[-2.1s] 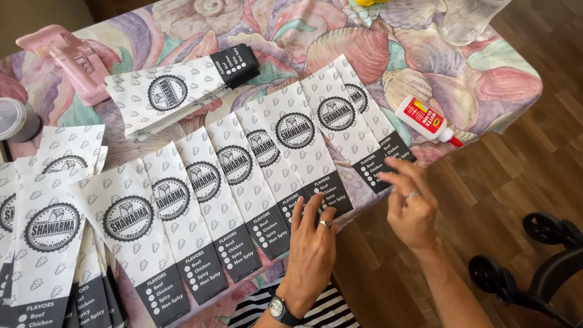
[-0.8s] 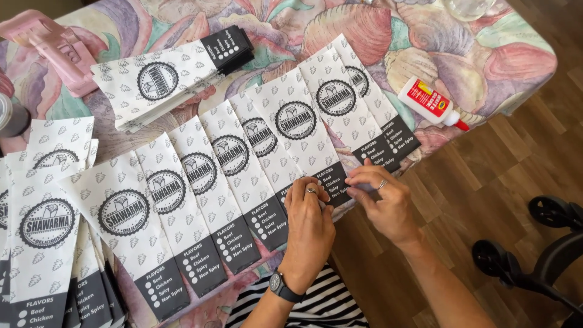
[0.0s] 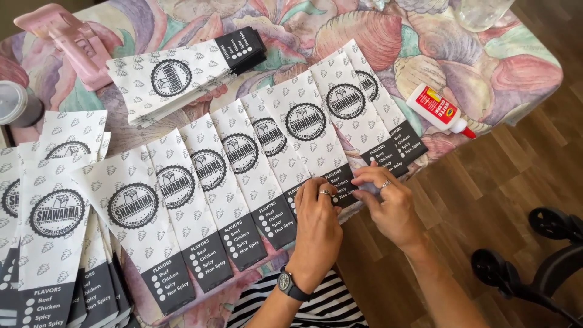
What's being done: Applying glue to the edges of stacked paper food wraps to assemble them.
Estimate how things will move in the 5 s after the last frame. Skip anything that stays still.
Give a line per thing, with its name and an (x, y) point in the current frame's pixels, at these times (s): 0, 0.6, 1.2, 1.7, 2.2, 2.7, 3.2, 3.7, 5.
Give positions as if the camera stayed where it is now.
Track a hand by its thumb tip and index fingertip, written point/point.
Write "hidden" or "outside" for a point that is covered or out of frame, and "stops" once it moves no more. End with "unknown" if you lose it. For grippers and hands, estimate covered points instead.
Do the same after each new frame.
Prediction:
black and white shawarma paper wrap: (314, 141) (319, 138) (325, 128) stops
left hand: (326, 211)/(334, 197) (327, 219)/(343, 199) (293, 236)/(311, 222) (307, 226)/(307, 229) (303, 223)/(303, 220) (308, 223)/(305, 211) (298, 230)/(307, 210) (295, 241)/(311, 212) (265, 253)/(277, 252)
right hand: (355, 188)/(354, 182) (357, 196)/(346, 184) (335, 219)/(329, 216) (332, 215)/(328, 214) (317, 211)/(323, 199) (325, 207)/(323, 201) (328, 203)/(321, 198) (340, 204)/(329, 201) (306, 234)/(299, 229)

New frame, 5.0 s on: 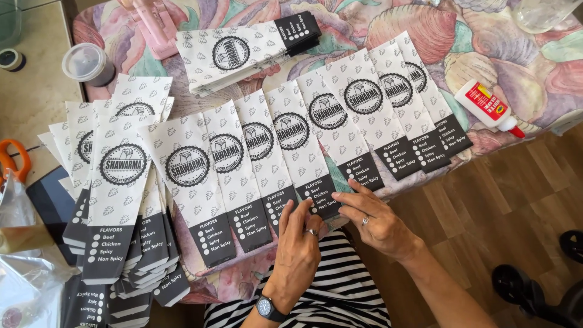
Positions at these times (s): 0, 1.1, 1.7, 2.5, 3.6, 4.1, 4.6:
black and white shawarma paper wrap: (299, 150) (297, 152) (299, 152) (322, 139) stops
left hand: (303, 227)/(315, 227) (320, 215)/(313, 204) (304, 222)/(315, 207) (278, 238)/(278, 227) (281, 233)/(278, 228) (283, 232)/(278, 224) (271, 240)/(281, 224)
right hand: (345, 213)/(338, 207) (337, 202)/(334, 194) (339, 200)/(335, 192) (319, 223)/(307, 211) (294, 224)/(299, 212) (305, 220)/(299, 214) (311, 212)/(302, 212)

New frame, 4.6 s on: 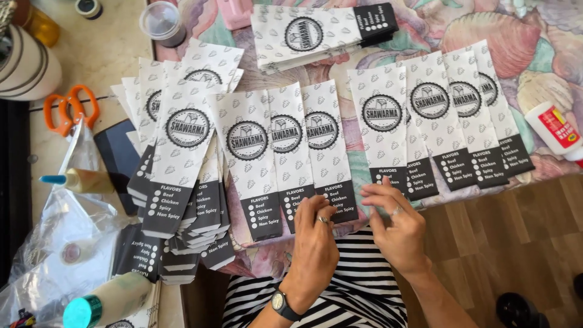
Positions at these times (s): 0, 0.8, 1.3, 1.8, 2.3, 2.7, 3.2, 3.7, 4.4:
black and white shawarma paper wrap: (326, 151) (333, 140) stops
black and white shawarma paper wrap: (289, 157) (294, 159) (294, 158) (293, 158) (293, 158) (292, 159) (303, 154) (315, 147) (315, 147)
black and white shawarma paper wrap: (252, 165) (252, 165) (252, 165) (252, 165) (252, 165) (252, 165) (264, 161) (274, 160) (271, 161)
left hand: (319, 224)/(333, 210) (296, 240)/(298, 234) (298, 228)/(296, 231) (290, 228)/(289, 221) (290, 226)/(290, 216) (299, 225)/(291, 219) (291, 237)/(278, 215) (281, 238)/(284, 223) (281, 243)/(283, 237)
right hand: (365, 204)/(358, 203) (328, 232)/(318, 226) (318, 221)/(318, 222) (319, 218)/(315, 215) (305, 221)/(314, 212) (314, 219)/(313, 213) (338, 213)/(327, 202) (300, 239)/(297, 226) (309, 232)/(303, 228)

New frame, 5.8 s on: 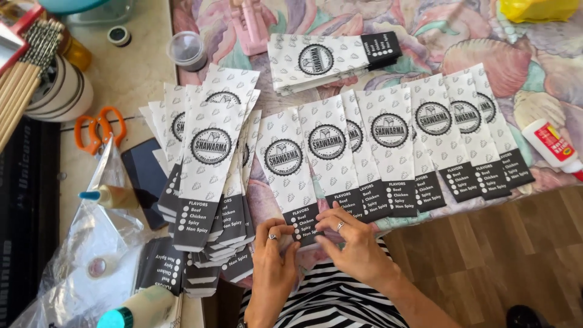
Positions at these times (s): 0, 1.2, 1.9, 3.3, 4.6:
black and white shawarma paper wrap: (289, 177) (307, 161) (343, 167) hidden hidden
bunch of shawarma paper wraps: hidden (369, 154) (352, 167) (325, 167) (374, 171)
left hand: (294, 243)/(292, 233) (348, 201)/(312, 168) (360, 191)/(326, 170) (326, 175)/(313, 143) (323, 190)/(306, 160)
right hand: (317, 239)/(320, 233) (420, 167)/(443, 138) (365, 183)/(391, 151) (381, 242)/(403, 173) (458, 181)/(474, 154)

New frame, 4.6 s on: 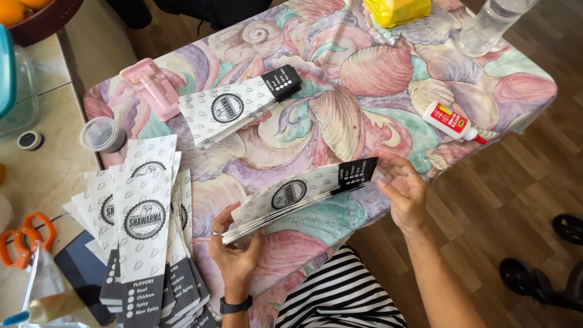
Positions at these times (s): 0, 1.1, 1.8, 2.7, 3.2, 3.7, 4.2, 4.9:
left hand: (261, 229)/(236, 206) (262, 226)/(244, 208) (261, 227)/(244, 209) (261, 226)/(248, 211) stops
right hand: (376, 182)/(380, 154) (367, 184)/(369, 164) (380, 170)/(379, 157) (364, 180)/(364, 173) (363, 179)/(360, 170) (364, 177)/(360, 170) (362, 183)/(360, 176) (361, 186)/(364, 181)

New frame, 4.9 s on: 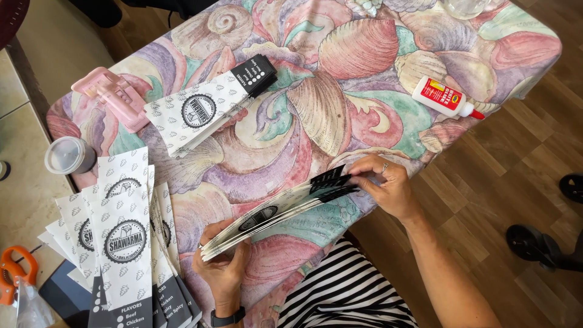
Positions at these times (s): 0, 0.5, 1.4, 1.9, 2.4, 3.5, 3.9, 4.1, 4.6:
right hand: (350, 181)/(352, 175) (350, 191)/(345, 174) (363, 171)/(355, 165) (354, 169)/(351, 162) (353, 167)/(352, 163) (347, 181)/(344, 171) (367, 184)/(356, 172) (366, 193)/(360, 187) (350, 195)/(348, 174)

